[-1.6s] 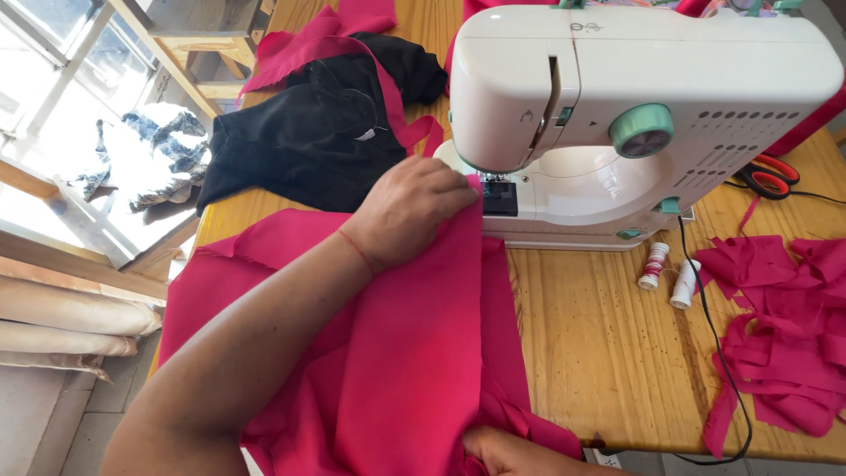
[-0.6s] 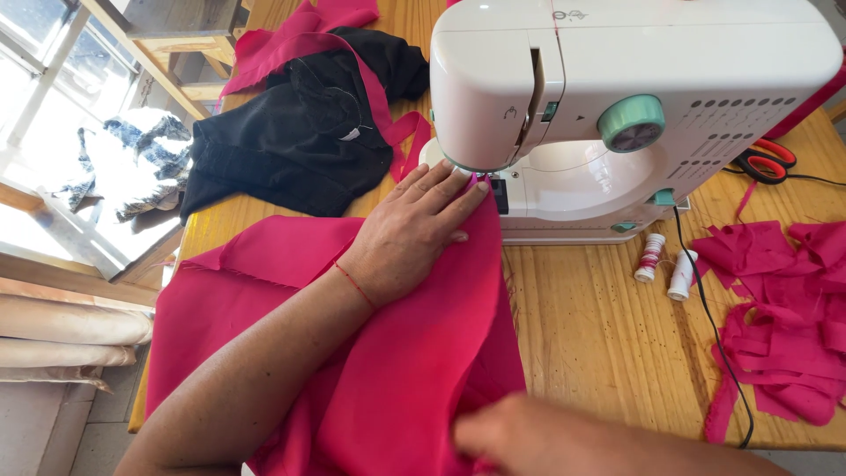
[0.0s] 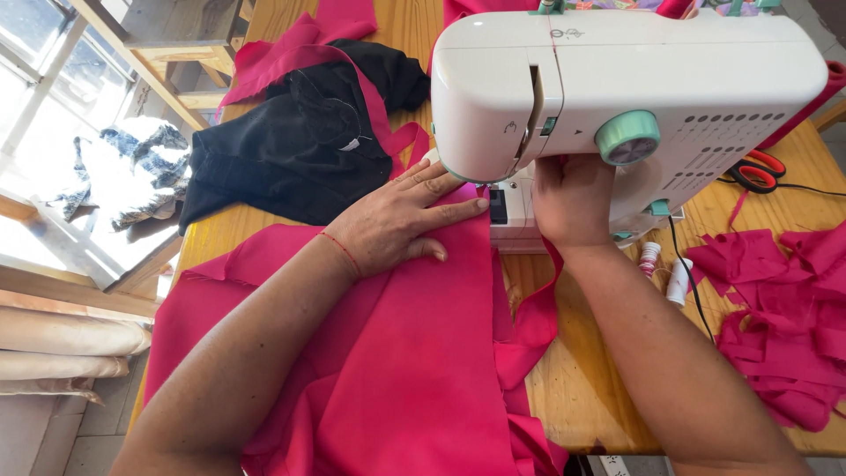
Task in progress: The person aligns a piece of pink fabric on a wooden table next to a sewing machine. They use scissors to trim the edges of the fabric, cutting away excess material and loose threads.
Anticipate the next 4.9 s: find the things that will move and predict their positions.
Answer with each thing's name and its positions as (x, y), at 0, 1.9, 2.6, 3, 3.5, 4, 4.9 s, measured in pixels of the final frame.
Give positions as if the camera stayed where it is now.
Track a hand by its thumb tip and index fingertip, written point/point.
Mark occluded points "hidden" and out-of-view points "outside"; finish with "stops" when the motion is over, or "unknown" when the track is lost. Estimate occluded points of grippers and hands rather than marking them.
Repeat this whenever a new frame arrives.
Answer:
large pink fabric piece with straps: (377, 344) (379, 334) (367, 345) (377, 351) (353, 357) (351, 303) (348, 297)
left hand: (456, 265)/(495, 201) (213, 189)/(214, 205) (404, 330)/(403, 327) (400, 270)/(398, 270) (505, 314)/(512, 270) (506, 286)/(498, 292) (510, 284)/(496, 295)
right hand: (542, 144)/(541, 140) outside (492, 330)/(490, 286) (537, 368)/(541, 374) (617, 224)/(551, 191) (531, 213)/(484, 193) (535, 212)/(479, 193)

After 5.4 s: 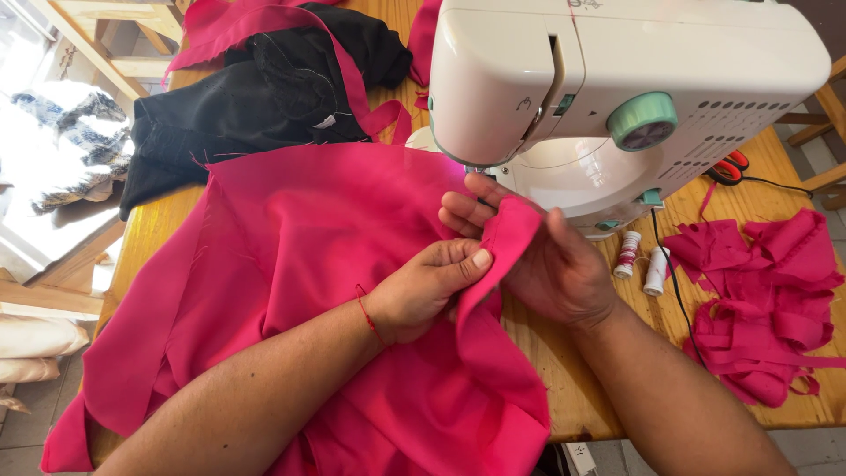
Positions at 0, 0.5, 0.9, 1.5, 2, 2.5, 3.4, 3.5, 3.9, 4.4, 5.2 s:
large pink fabric piece with straps: (330, 297) (327, 296) (320, 298) (330, 298) (398, 238) (349, 281) (323, 303) stops
black and red scissors: (724, 167) (724, 167) (724, 167) (724, 167) (724, 167) (696, 156) (823, 342) (845, 375) (615, 348) (591, 327) (592, 329)
left hand: (491, 256)/(481, 290) (459, 232)/(472, 240) (465, 228)/(465, 235) (496, 244)/(487, 244) (485, 236)/(489, 250) (496, 280)/(492, 292) (507, 280)/(506, 277) (514, 279)/(505, 287) (526, 294)/(523, 299) (528, 295)/(532, 291) (526, 297)/(532, 295)
right hand: (558, 210)/(472, 182) (488, 250)/(503, 187) (474, 267)/(487, 218) (475, 260)/(502, 229) (714, 278)/(693, 271) (708, 165)/(698, 154) unknown

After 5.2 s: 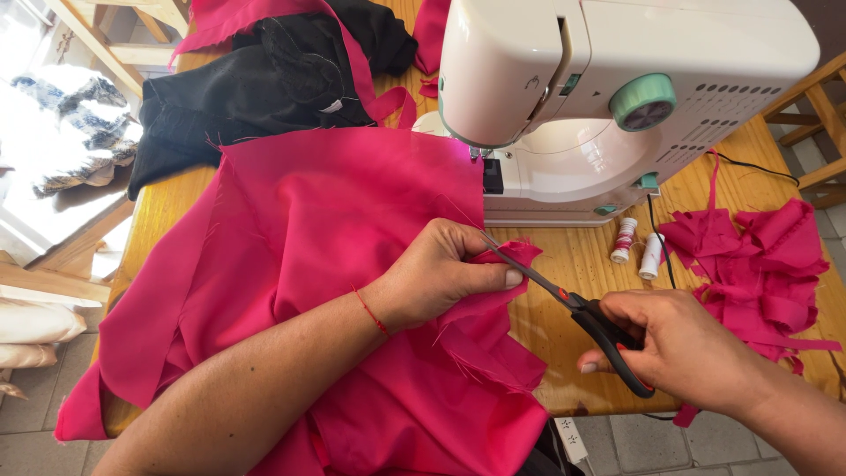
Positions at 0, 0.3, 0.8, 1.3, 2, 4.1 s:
large pink fabric piece with straps: (333, 283) (335, 283) (334, 282) (336, 281) (339, 280) (372, 310)
black and red scissors: (582, 311) (574, 305) (572, 304) (572, 305) (800, 239) (766, 247)
left hand: (520, 277)/(526, 276) (523, 282)/(532, 279) (525, 282)/(531, 283) (524, 289)/(534, 288) (506, 243)/(507, 243) (393, 112)/(391, 112)
right hand: (578, 369)/(628, 348) (567, 370)/(613, 341) (561, 359)/(610, 341) (555, 365)/(605, 336) (734, 255)/(746, 235) (451, 469)/(411, 466)

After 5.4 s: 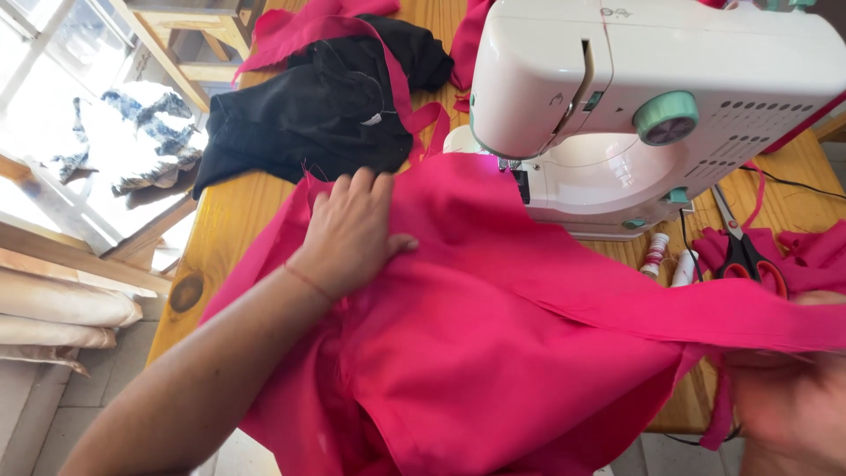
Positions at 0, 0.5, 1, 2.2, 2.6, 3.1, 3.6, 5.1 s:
large pink fabric piece with straps: (436, 324) (439, 322) (435, 314) (431, 308) (408, 333) (422, 315) (421, 334) (399, 323)
left hand: (421, 246)/(392, 197) (364, 205)/(350, 194) (342, 193)/(335, 188) (551, 336)/(553, 344) (639, 251)/(649, 188) (534, 296)/(522, 290) (504, 284)/(531, 174) (423, 270)/(441, 226)

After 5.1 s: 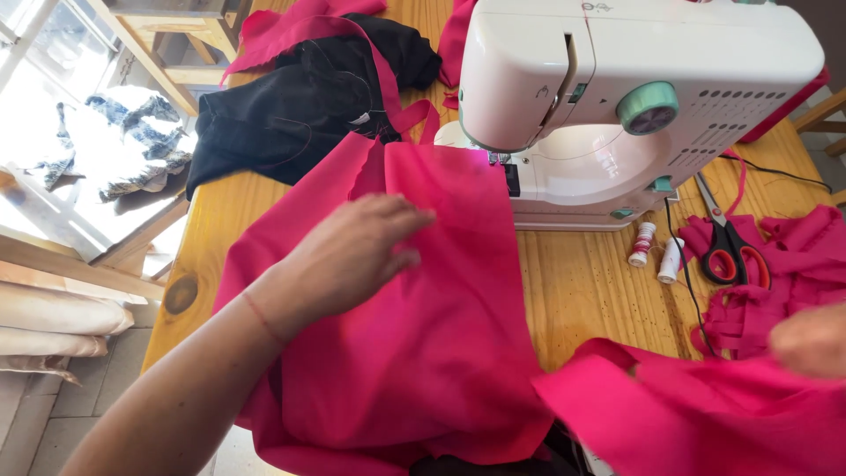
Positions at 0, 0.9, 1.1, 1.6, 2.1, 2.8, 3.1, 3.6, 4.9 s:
large pink fabric piece with straps: (397, 317) (412, 311) (403, 297) (415, 297) (400, 289) stops
black and red scissors: (726, 242) (726, 242) (726, 242) (726, 242) (726, 242) (726, 242) (726, 242) (726, 242) (751, 251)
left hand: (420, 260)/(437, 218) (313, 308)/(424, 287) (464, 254)/(446, 209) (392, 209)/(397, 200) (450, 197)/(449, 193) (463, 169)/(479, 187) (475, 202)/(481, 192) (498, 218)/(475, 258) (504, 235)/(503, 191)
right hand: (773, 325)/(756, 321) (509, 214)/(498, 214) (508, 220)/(486, 217) (541, 221)/(525, 233) (484, 429)/(508, 403) (476, 253)/(474, 258) (476, 258)/(477, 261) (527, 220)/(528, 229) (754, 267)/(779, 302)

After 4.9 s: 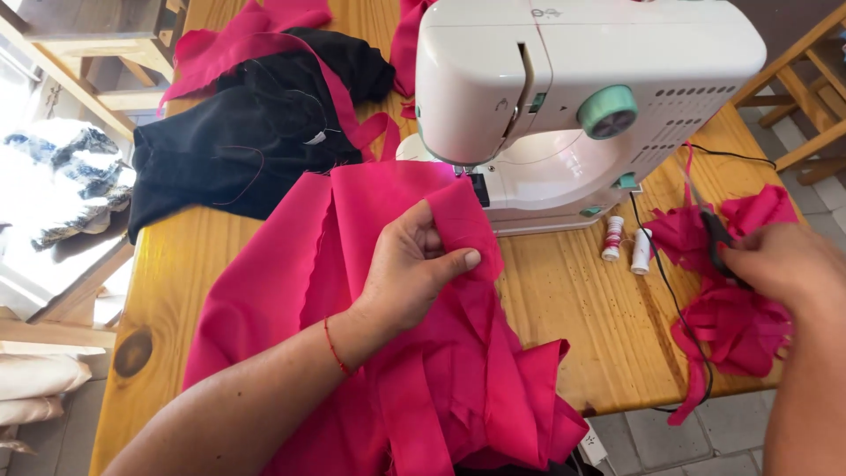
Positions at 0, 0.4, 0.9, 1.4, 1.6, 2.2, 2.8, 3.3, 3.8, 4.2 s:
large pink fabric piece with straps: (377, 324) (370, 323) (356, 322) (350, 326) stops
black and red scissors: (716, 238) (797, 277) (575, 382) (548, 361) (547, 359) (547, 361) (541, 362) (544, 364) (542, 368) (535, 366)
left hand: (480, 254)/(474, 208) (483, 258)/(466, 193) (494, 265)/(474, 205) (498, 270)/(460, 250) (498, 272)/(469, 240) (500, 277)/(473, 243) (507, 294)/(493, 250) (508, 293)/(494, 243) (495, 269)/(480, 217) (499, 275)/(483, 226)
right hand: (721, 252)/(747, 284) (748, 312)/(768, 272) (582, 448)/(573, 404) (537, 421)/(546, 382) (530, 416)/(546, 383) (525, 405)/(564, 393) (529, 413)/(553, 390) (523, 404)/(554, 394) (532, 419)/(559, 399) (532, 419)/(548, 393)

